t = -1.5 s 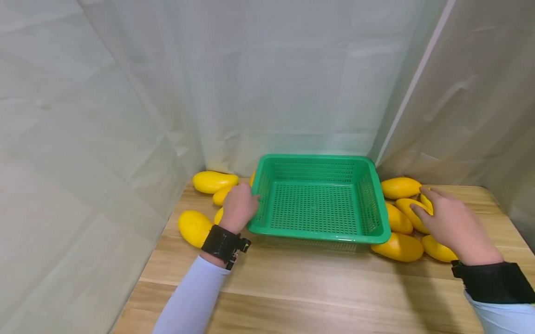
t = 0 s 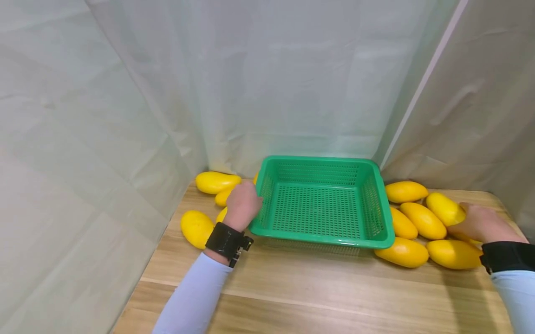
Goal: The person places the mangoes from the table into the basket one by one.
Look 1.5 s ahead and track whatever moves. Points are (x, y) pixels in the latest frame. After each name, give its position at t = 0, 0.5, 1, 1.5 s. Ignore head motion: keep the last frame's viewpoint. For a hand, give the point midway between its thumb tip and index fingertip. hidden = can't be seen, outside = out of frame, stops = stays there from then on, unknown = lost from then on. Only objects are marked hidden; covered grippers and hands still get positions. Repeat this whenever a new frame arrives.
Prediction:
large yellow mango: hidden (450, 205) (434, 184) hidden

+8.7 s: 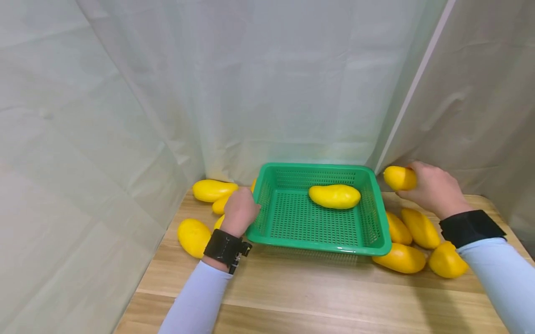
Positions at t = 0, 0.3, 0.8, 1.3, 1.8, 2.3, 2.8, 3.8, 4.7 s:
orange-yellow mango: (401, 178) (388, 175) (351, 180) (336, 197) (333, 207) (337, 214) (337, 215) (339, 220) (344, 219)
right hand: (396, 182) (382, 178) (345, 183) (331, 201) (328, 210) (331, 215) (330, 214) (330, 217) (359, 195)

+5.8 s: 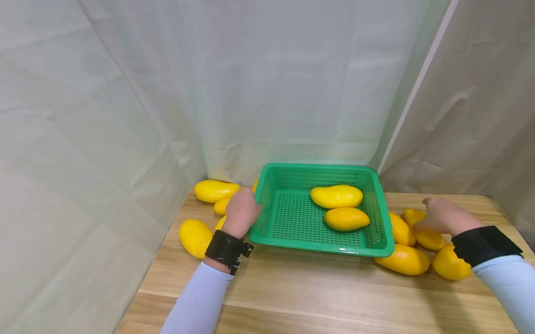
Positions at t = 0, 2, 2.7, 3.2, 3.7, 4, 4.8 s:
orange-yellow mango: (424, 229) hidden (396, 193) (370, 193) (348, 215) (343, 225) (344, 233)

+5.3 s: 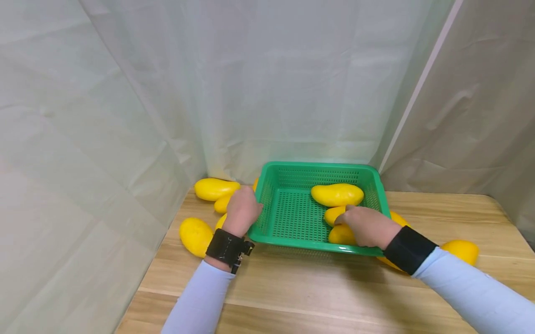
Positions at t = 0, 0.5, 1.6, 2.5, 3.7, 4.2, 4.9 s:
right hand: (338, 231) (340, 232) (356, 200) (390, 204) unknown

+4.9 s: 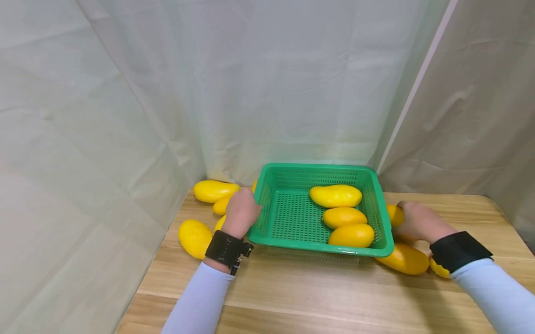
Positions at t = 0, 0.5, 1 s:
orange-yellow mango: (396, 217) (407, 199) hidden
right hand: (388, 222) (402, 205) unknown

